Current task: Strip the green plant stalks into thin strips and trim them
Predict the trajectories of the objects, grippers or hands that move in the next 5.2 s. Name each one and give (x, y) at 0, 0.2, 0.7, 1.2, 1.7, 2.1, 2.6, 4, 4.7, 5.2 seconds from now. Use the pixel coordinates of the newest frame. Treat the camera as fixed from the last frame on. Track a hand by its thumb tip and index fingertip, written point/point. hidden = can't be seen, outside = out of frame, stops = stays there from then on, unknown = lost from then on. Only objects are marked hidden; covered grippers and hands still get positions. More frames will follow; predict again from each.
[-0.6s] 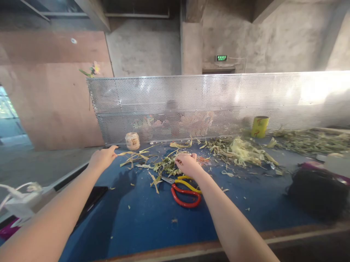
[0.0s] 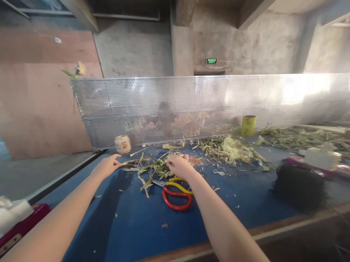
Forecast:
green stalk with pale leaf: hidden (131, 169) (134, 169) (137, 163) (162, 166) (160, 165) (164, 161) (159, 165) (152, 168) (152, 172)
left hand: (122, 163)/(123, 157) (122, 165)/(125, 156) (127, 167)/(136, 158) (137, 159)/(136, 151) (157, 166)/(157, 154) (150, 168)/(151, 153) (140, 162)/(141, 152) (152, 172)/(157, 161) (148, 168)/(147, 152) (147, 166)/(143, 148)
right hand: (170, 164)/(169, 168) (169, 163)/(169, 169) (169, 165)/(168, 169) (161, 167)/(160, 168) (158, 169)/(155, 170) (156, 162)/(151, 163) (161, 157)/(158, 159) (154, 161)/(152, 174) (146, 173)/(150, 184) (148, 170)/(151, 180)

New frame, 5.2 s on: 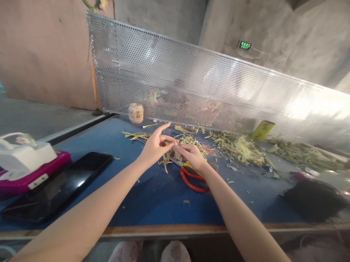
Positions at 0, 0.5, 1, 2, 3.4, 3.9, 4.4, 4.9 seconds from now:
left hand: (176, 143)/(171, 123) (174, 144)/(172, 126) (173, 146)/(177, 130) (173, 146)/(175, 129) (174, 146)/(176, 132) (173, 147)/(175, 130) (173, 149)/(177, 129) (172, 149)/(178, 132)
right hand: (175, 147)/(174, 157) (176, 145)/(173, 150) (178, 143)/(177, 150) (177, 145)/(176, 151) stops

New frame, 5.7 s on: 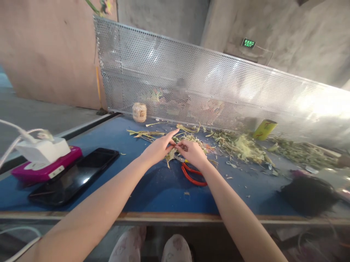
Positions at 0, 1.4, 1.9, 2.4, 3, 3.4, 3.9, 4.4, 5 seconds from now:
left hand: (173, 146)/(179, 129) (174, 149)/(181, 133) (173, 149)/(181, 134) (176, 150)/(182, 135) stops

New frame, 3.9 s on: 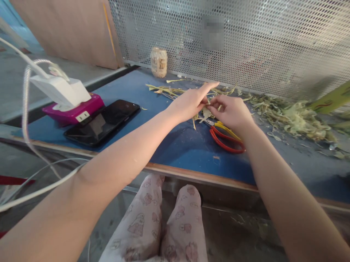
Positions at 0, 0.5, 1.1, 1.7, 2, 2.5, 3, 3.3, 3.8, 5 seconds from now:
right hand: (210, 109)/(211, 108) (211, 106)/(212, 109) (212, 108)/(211, 109) (211, 107)/(211, 107) (211, 106)/(211, 109) (213, 106)/(211, 107) (215, 103)/(212, 102) (212, 105)/(211, 105) stops

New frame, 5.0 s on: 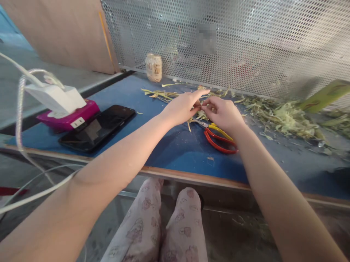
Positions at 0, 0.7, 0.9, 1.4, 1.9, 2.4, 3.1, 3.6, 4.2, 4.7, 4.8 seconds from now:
left hand: (198, 109)/(212, 92) (198, 111)/(212, 92) (197, 111)/(211, 92) (199, 112)/(209, 92) (198, 108)/(214, 86) (199, 109)/(212, 87) (200, 107)/(212, 83) (198, 108)/(210, 90) (197, 108)/(209, 92) (196, 109)/(207, 95) (197, 110)/(207, 95)

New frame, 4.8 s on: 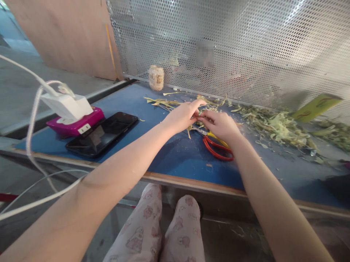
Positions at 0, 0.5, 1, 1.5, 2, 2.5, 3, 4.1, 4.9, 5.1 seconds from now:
green stalk with pale leaf: (198, 117) (199, 115) (200, 117) (201, 115) (201, 116) (201, 114) (201, 115) (206, 122) (201, 116) (201, 115)
left hand: (197, 119)/(206, 106) (199, 116)/(209, 98) (196, 117)/(207, 104) (195, 116)/(208, 101) (197, 116)/(207, 102) (197, 115)/(206, 100) (196, 116)/(208, 98) (199, 120)/(211, 112) (196, 116)/(207, 99) (196, 115)/(203, 98)

